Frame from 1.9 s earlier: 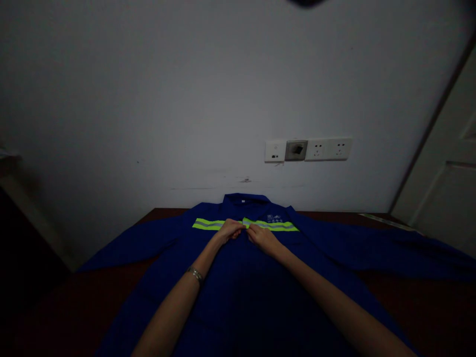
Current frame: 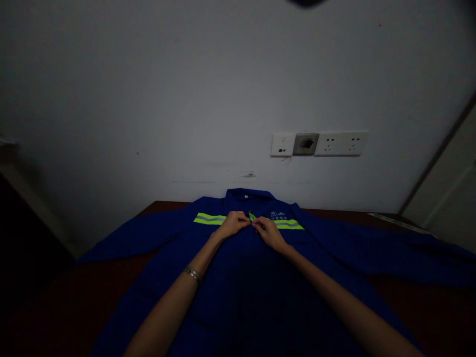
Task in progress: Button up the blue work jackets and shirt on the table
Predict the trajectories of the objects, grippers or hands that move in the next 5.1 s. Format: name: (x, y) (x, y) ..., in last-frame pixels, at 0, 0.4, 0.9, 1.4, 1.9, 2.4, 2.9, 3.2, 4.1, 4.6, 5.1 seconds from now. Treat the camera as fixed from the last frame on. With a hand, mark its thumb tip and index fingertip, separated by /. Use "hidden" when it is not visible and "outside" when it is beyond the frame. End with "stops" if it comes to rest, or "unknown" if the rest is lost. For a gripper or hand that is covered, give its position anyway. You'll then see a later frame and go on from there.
blue work jacket with reflective stripes: (245, 259) (245, 259) (245, 260) (238, 263) stops
left hand: (249, 223)/(251, 225) (246, 224)/(249, 226) (239, 218)/(242, 216) (205, 232)/(207, 233) (209, 239)/(212, 241) (207, 239)/(210, 241) (209, 239)/(211, 239) (209, 239)/(209, 240) (209, 226)/(212, 227) (208, 224)/(210, 224) (207, 229)/(209, 226)
right hand: (254, 224)/(252, 226) (252, 223)/(253, 225) (257, 222)/(260, 226) (226, 234)/(223, 233) (215, 235)/(214, 232) (216, 235)/(214, 235) (216, 234)/(213, 235) (216, 231)/(215, 234) (214, 226)/(212, 227) (212, 225)/(211, 228) (213, 222)/(214, 224)

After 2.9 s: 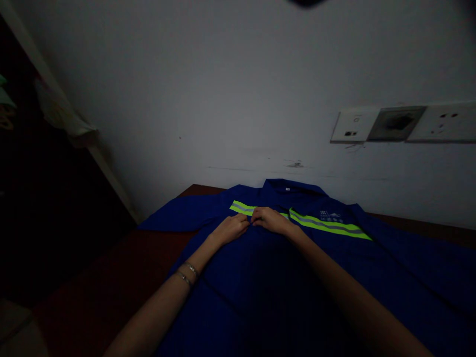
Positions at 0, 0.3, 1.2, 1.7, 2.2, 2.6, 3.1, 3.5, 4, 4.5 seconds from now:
left hand: (247, 228)/(248, 228) (247, 228)/(246, 229) (248, 216)/(251, 217) (248, 213)/(249, 214) (248, 218)/(249, 216) (231, 206)/(240, 217) (241, 218)/(235, 226) (239, 224)/(234, 226) (248, 221)/(240, 222) (241, 205)/(238, 210)
right hand: (255, 224)/(251, 224) (255, 222)/(253, 224) (253, 216)/(251, 217) (251, 214)/(250, 217) (253, 212)/(254, 214) (252, 216)/(252, 216) (248, 224)/(249, 223) (252, 226)/(251, 220) (253, 228)/(251, 224) (245, 219)/(244, 216)

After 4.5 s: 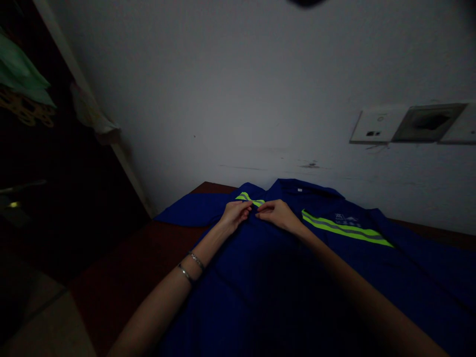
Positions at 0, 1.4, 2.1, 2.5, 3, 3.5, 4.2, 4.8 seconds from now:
left hand: (253, 202)/(250, 207) (258, 214)/(261, 214) (258, 216)/(260, 216) (259, 216)/(260, 217) (259, 216)/(260, 216) (258, 215)/(260, 216) (258, 214)/(260, 215) (261, 217)/(263, 212)
right hand: (257, 216)/(256, 213) (263, 208)/(263, 211) (262, 210)/(260, 212) (266, 213)/(264, 213) (266, 209)/(262, 211) (264, 210)/(262, 212) (265, 210)/(261, 211) (270, 200)/(269, 198)

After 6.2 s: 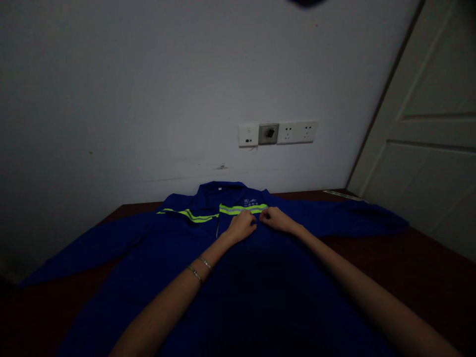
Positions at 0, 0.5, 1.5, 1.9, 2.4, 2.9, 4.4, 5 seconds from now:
left hand: (255, 226)/(256, 223) (255, 225)/(256, 224) (253, 227)/(253, 232) (253, 224)/(254, 227) (251, 216)/(254, 217) stops
right hand: (264, 221)/(261, 222) (255, 221)/(262, 225) (257, 220)/(261, 226) (257, 219)/(259, 223) (262, 215)/(255, 215) (259, 215)/(254, 217) (256, 216)/(255, 220) (253, 212)/(252, 213)

